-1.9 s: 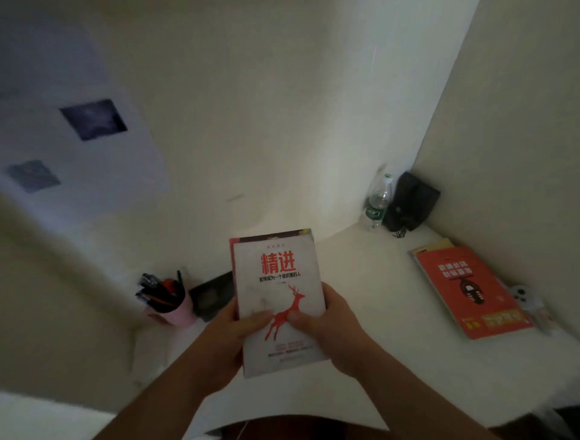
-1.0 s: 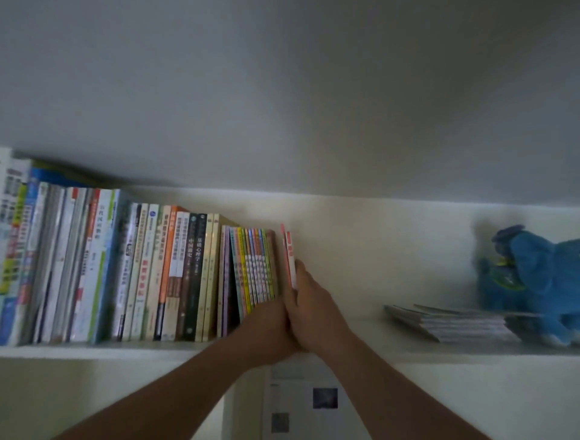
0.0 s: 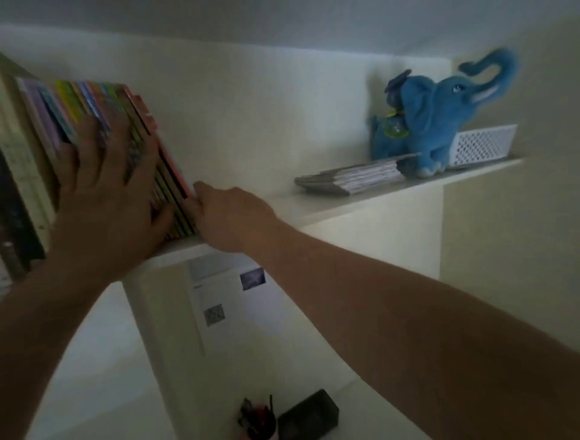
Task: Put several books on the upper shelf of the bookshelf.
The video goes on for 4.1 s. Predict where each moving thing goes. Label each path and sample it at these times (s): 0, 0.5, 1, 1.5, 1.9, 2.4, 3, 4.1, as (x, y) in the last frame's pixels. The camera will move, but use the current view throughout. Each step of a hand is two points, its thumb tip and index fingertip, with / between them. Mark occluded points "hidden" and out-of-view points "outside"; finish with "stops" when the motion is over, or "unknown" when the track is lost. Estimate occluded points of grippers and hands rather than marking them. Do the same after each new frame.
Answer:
red magazine with microphone cover: (535, 393) (535, 393) (535, 393) (535, 393) (535, 393) (533, 395) (496, 410) (453, 430)
green storybook: hidden hidden hidden hidden hidden hidden (476, 361) (480, 391)
left hand: (167, 195)/(143, 132) (165, 204)/(145, 133) (178, 203)/(135, 126) (304, 331)/(299, 281) (480, 409)/(483, 388) (545, 421)/(500, 412) (481, 420)/(468, 409) (412, 401)/(409, 387)
right hand: (203, 207)/(207, 206) (196, 206)/(202, 207) (180, 200)/(186, 181) (346, 314)/(332, 282) (553, 406)/(544, 400) (539, 405)/(556, 389) (519, 422)/(523, 421) (459, 423)/(454, 420)

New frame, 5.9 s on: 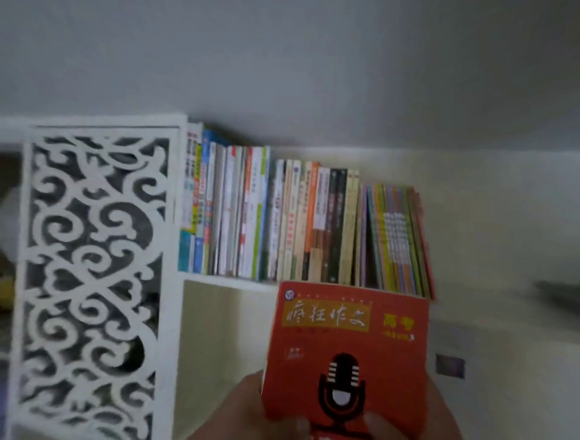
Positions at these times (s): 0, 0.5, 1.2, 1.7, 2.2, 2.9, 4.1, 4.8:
red magazine with microphone cover: hidden hidden (131, 206) (176, 181) (205, 180) (250, 198) (269, 197) (262, 204)
row of assorted books: (333, 229) (333, 229) (327, 239) (367, 235) (369, 240) (362, 230) (356, 244) (364, 243)

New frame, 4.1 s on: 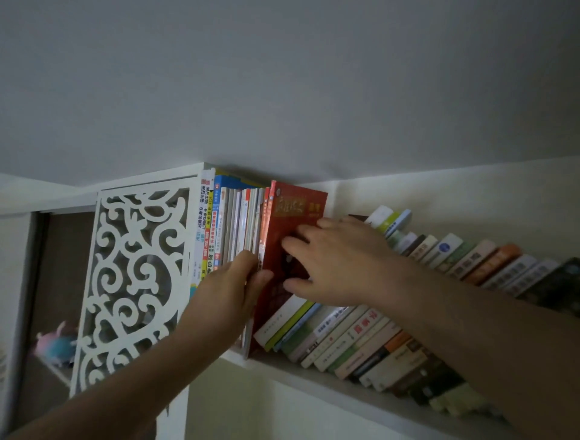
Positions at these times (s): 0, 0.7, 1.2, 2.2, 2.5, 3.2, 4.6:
book bundle with white red-deer cover: (257, 299) (257, 299) (257, 299) outside outside (543, 360) (507, 295)
red magazine with microphone cover: (283, 254) (283, 261) (265, 227) stops
row of assorted books: (426, 318) (428, 317) (483, 344) (537, 276) (538, 267) (365, 312) (353, 309)
left hand: (269, 270)/(260, 278) (266, 262)/(242, 273) (352, 274)/(345, 257) outside outside (529, 239)/(503, 245) (497, 240)/(467, 211)
right hand: (278, 280)/(283, 245) (272, 304)/(294, 290) outside unknown

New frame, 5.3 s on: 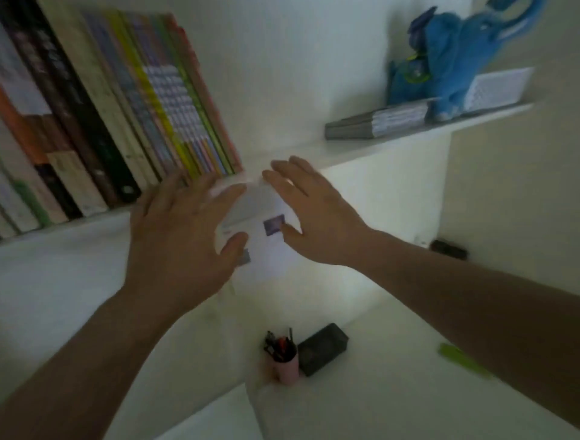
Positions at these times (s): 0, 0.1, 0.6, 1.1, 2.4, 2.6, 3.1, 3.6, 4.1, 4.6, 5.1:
green storybook: (464, 359) (464, 359) (464, 359) (472, 379) (461, 378) (458, 392) (456, 383) (459, 363) (451, 375) (455, 376) (428, 383)
yellow storybook: hidden hidden (511, 318) (511, 318) (464, 314) (464, 335) (508, 329) (507, 320) (506, 322) (484, 305) (463, 353)
left hand: (246, 232)/(236, 190) (280, 255)/(277, 223) (441, 333)/(447, 319) (471, 349)/(455, 349) (441, 340)/(455, 351) (426, 337)/(450, 349) (452, 358)/(448, 354) (446, 343)/(449, 332) (441, 341)/(439, 343) (419, 332)/(440, 343) (455, 363)/(444, 357)
right hand: (282, 222)/(273, 180) (322, 254)/(311, 216) (502, 342)/(497, 331) (498, 352)/(504, 345) (498, 334)/(490, 327) (480, 355)/(468, 346) (532, 343)/(522, 334) (480, 338)/(469, 340) (512, 331)/(514, 324) (488, 316)/(486, 307) (489, 353)/(475, 334)

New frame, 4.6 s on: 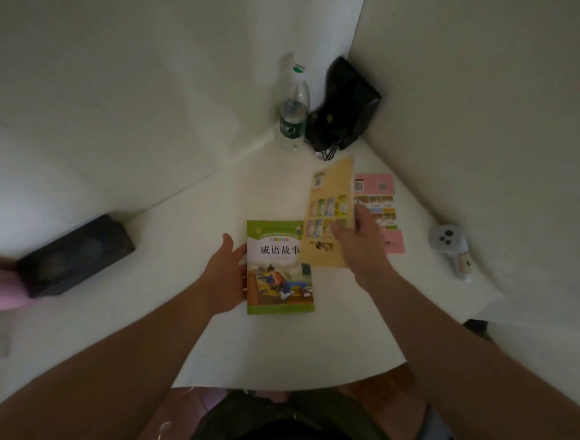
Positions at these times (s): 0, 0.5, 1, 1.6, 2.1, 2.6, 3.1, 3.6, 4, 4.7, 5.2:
green storybook: (279, 267) (241, 275) (265, 319) (265, 320) (262, 323) (252, 325) (267, 324) (266, 325) stops
yellow storybook: (329, 216) (274, 273) (270, 267) (270, 268) (257, 267) (247, 247) hidden hidden hidden hidden hidden
pink storybook: (378, 210) (378, 210) (366, 214) (358, 218) (306, 272) (278, 279) (267, 270) (267, 271) (266, 271) (263, 296) (248, 267)
blue storybook: hidden (336, 213) (336, 213) (336, 213) (336, 213) (336, 213) (361, 215) (336, 216) (341, 189) (286, 250) (298, 269)
left hand: (227, 236)/(259, 246) (261, 280)/(257, 264) (250, 274)/(248, 266) (250, 275)/(250, 266) (249, 279)/(251, 268) (269, 277)/(249, 271) (264, 273)/(250, 270) (263, 277)/(249, 271) (249, 271)/(252, 275) (240, 273)/(250, 277) (219, 256)/(251, 268)
right hand: (332, 226)/(334, 214) (315, 264)/(314, 235) (364, 242)/(395, 238) (360, 268)/(363, 238) (337, 231)/(328, 233) (304, 265)/(304, 239) (352, 237)/(385, 246) (352, 239)/(371, 235) (349, 225)/(343, 209) (329, 281)/(320, 296) (337, 259)/(331, 250)

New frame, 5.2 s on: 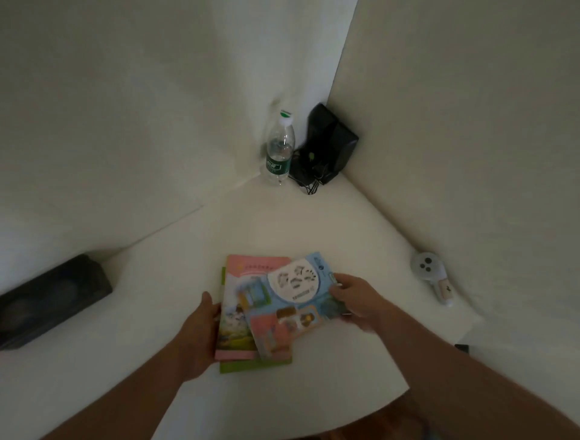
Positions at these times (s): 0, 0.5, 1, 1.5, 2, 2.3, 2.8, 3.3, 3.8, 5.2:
green storybook: (254, 366) (257, 364) (234, 271) (232, 270) (207, 224) hidden hidden hidden hidden hidden
pink storybook: (240, 304) (236, 294) (232, 284) (231, 281) hidden hidden hidden hidden hidden hidden
blue storybook: (288, 303) (260, 308) (233, 292) (232, 296) (205, 313) outside hidden hidden hidden hidden
left hand: (208, 294)/(241, 305) (250, 306)/(243, 307) (224, 301)/(221, 286) (226, 321)/(221, 291) (181, 355)/(157, 294) unknown
right hand: (328, 290)/(321, 282) (276, 257)/(285, 255) (258, 303)/(261, 284) (222, 317)/(237, 293) (193, 355)/(219, 308) outside unknown

